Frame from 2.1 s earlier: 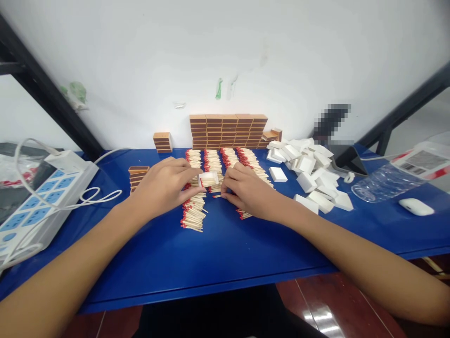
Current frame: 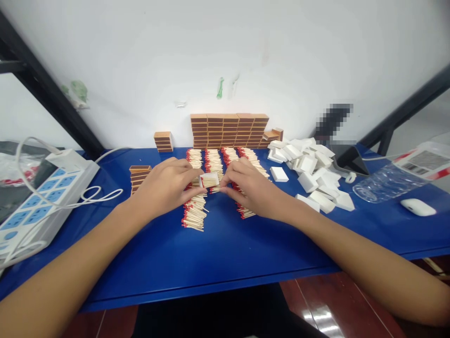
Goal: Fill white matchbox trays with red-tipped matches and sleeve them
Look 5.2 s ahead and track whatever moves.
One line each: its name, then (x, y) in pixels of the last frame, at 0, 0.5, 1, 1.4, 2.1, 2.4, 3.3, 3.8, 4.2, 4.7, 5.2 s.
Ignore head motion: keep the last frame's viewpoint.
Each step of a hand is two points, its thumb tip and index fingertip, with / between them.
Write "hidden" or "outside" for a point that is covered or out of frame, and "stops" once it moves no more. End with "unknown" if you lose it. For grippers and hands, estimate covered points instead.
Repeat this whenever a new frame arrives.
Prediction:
white matchbox tray: (210, 179) (214, 183) (209, 178) (209, 178) (215, 187) (214, 185) (210, 177) (209, 178) (215, 185) (217, 187) (219, 193)
left hand: (205, 188)/(202, 175) (210, 192)/(207, 177) (204, 187)/(200, 175) (204, 187)/(199, 176) (213, 198)/(214, 180) (211, 194)/(208, 178) (205, 186)/(202, 172) (205, 186)/(201, 173) (211, 194)/(209, 179) (214, 198)/(213, 180) (219, 204)/(215, 189)
right hand: (222, 187)/(223, 190) (224, 181)/(222, 184) (222, 190)/(223, 193) (221, 194)/(222, 196) (223, 183)/(222, 184) (224, 182)/(223, 183) (223, 193)/(224, 193) (225, 195)/(228, 198) (227, 183)/(229, 186) (228, 182)/(228, 186) (225, 189)/(227, 193)

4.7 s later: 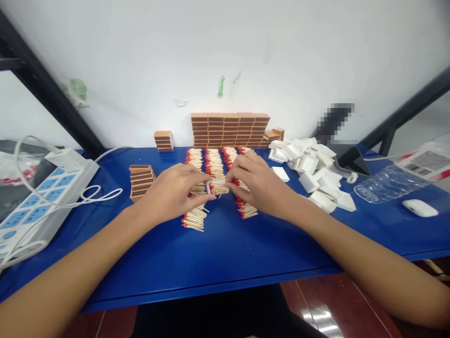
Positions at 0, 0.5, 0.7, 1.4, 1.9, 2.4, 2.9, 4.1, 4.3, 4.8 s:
white matchbox tray: (217, 187) (220, 192) (220, 192) (219, 192) (219, 193) (215, 186) (211, 177) (211, 178) (211, 178) (215, 184)
left hand: (215, 198)/(213, 180) (219, 204)/(215, 188) (221, 204)/(216, 190) (219, 204)/(217, 188) (220, 204)/(217, 189) (214, 195)/(211, 180) (206, 184)/(202, 171) (206, 185)/(202, 172) (207, 185)/(202, 172) (211, 193)/(208, 177)
right hand: (229, 181)/(229, 186) (226, 189)/(228, 192) (226, 190)/(227, 191) (226, 188)/(222, 193) (225, 188)/(223, 192) (228, 184)/(223, 186) (225, 193)/(223, 194) (220, 195)/(222, 193) (221, 194)/(222, 195) (222, 184)/(223, 188)

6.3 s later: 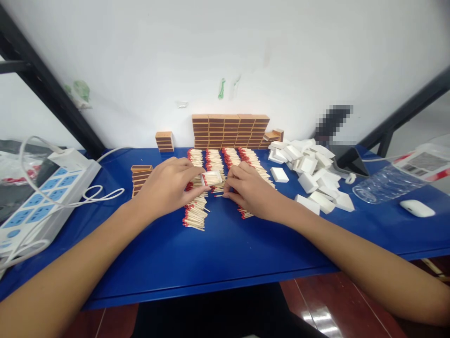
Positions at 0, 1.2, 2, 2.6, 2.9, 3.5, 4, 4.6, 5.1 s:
left hand: (208, 187)/(204, 172) (212, 193)/(209, 178) (206, 186)/(202, 174) (214, 195)/(211, 179) (206, 185)/(201, 173) (206, 186)/(202, 174) (206, 185)/(201, 174) (213, 193)/(211, 177) (207, 183)/(201, 172)
right hand: (224, 193)/(227, 194) (225, 183)/(225, 184) (224, 191)/(225, 193) (225, 182)/(224, 184) (220, 194)/(219, 193) (225, 187)/(227, 189) (223, 191)/(226, 192) (226, 178)/(226, 181) (222, 190)/(225, 191)

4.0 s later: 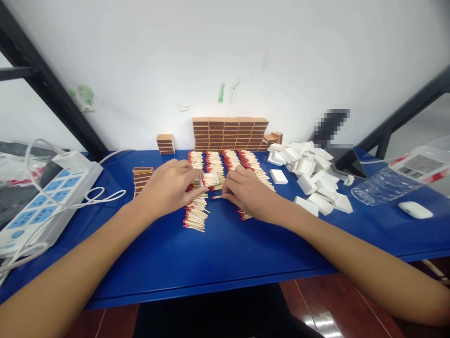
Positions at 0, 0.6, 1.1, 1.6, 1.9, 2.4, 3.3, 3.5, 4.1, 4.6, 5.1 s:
white matchbox tray: (210, 179) (216, 186) (211, 177) (210, 179) (211, 180) (210, 179) (217, 188) (211, 179) stops
left hand: (206, 187)/(202, 175) (213, 194)/(211, 179) (208, 185)/(202, 174) (206, 187)/(202, 176) (206, 186)/(201, 176) (206, 187)/(201, 176) (215, 197)/(213, 181) (206, 187)/(202, 174) (206, 186)/(200, 176) stops
right hand: (223, 193)/(227, 194) (226, 180)/(226, 183) (222, 191)/(225, 193) (223, 194)/(227, 196) (223, 197)/(226, 197) (225, 196)/(229, 198) (225, 183)/(225, 185) (225, 187)/(225, 189) (223, 194)/(223, 191) (224, 192)/(223, 192) (222, 194)/(225, 198)

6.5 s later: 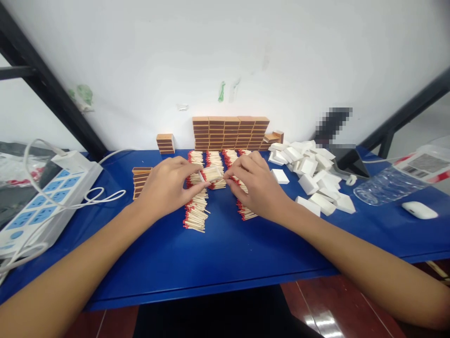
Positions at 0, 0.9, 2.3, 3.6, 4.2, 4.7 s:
white matchbox tray: (212, 175) (212, 178) (209, 180) (218, 189) (216, 186) (211, 173)
left hand: (208, 183)/(201, 171) (208, 185)/(203, 172) (206, 188)/(201, 178) (216, 198)/(215, 183) (215, 195)/(212, 180) (207, 181)/(201, 168)
right hand: (230, 179)/(225, 181) (222, 192)/(224, 193) (223, 192)/(225, 195) (225, 184)/(226, 187) (223, 186)/(225, 189) (216, 200)/(221, 202)

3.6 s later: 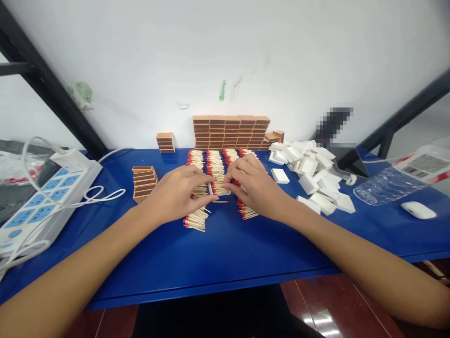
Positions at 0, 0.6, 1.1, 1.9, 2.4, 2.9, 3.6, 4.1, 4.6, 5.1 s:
white matchbox tray: (219, 188) (216, 185) (211, 172) (210, 171) (210, 173) (211, 174) (211, 175) (212, 175) (212, 176) (218, 186)
red-tipped match: (221, 202) (221, 202) (218, 202) (222, 192) (224, 195) hidden hidden hidden hidden hidden
left hand: (217, 197)/(215, 182) (216, 194)/(212, 179) (208, 180)/(202, 167) (207, 179)/(200, 166) (207, 181)/(201, 170) (206, 181)/(202, 170) (206, 181)/(202, 171) (207, 182)/(203, 172) (207, 183)/(202, 172) (220, 197)/(216, 180)
right hand: (226, 183)/(226, 186) (223, 185)/(225, 188) (216, 200)/(221, 201) (225, 187)/(227, 189) (226, 194)/(227, 194) (225, 193)/(227, 193) (225, 196)/(228, 194) (227, 196)/(229, 197) (223, 197)/(226, 198) (224, 185)/(226, 187)

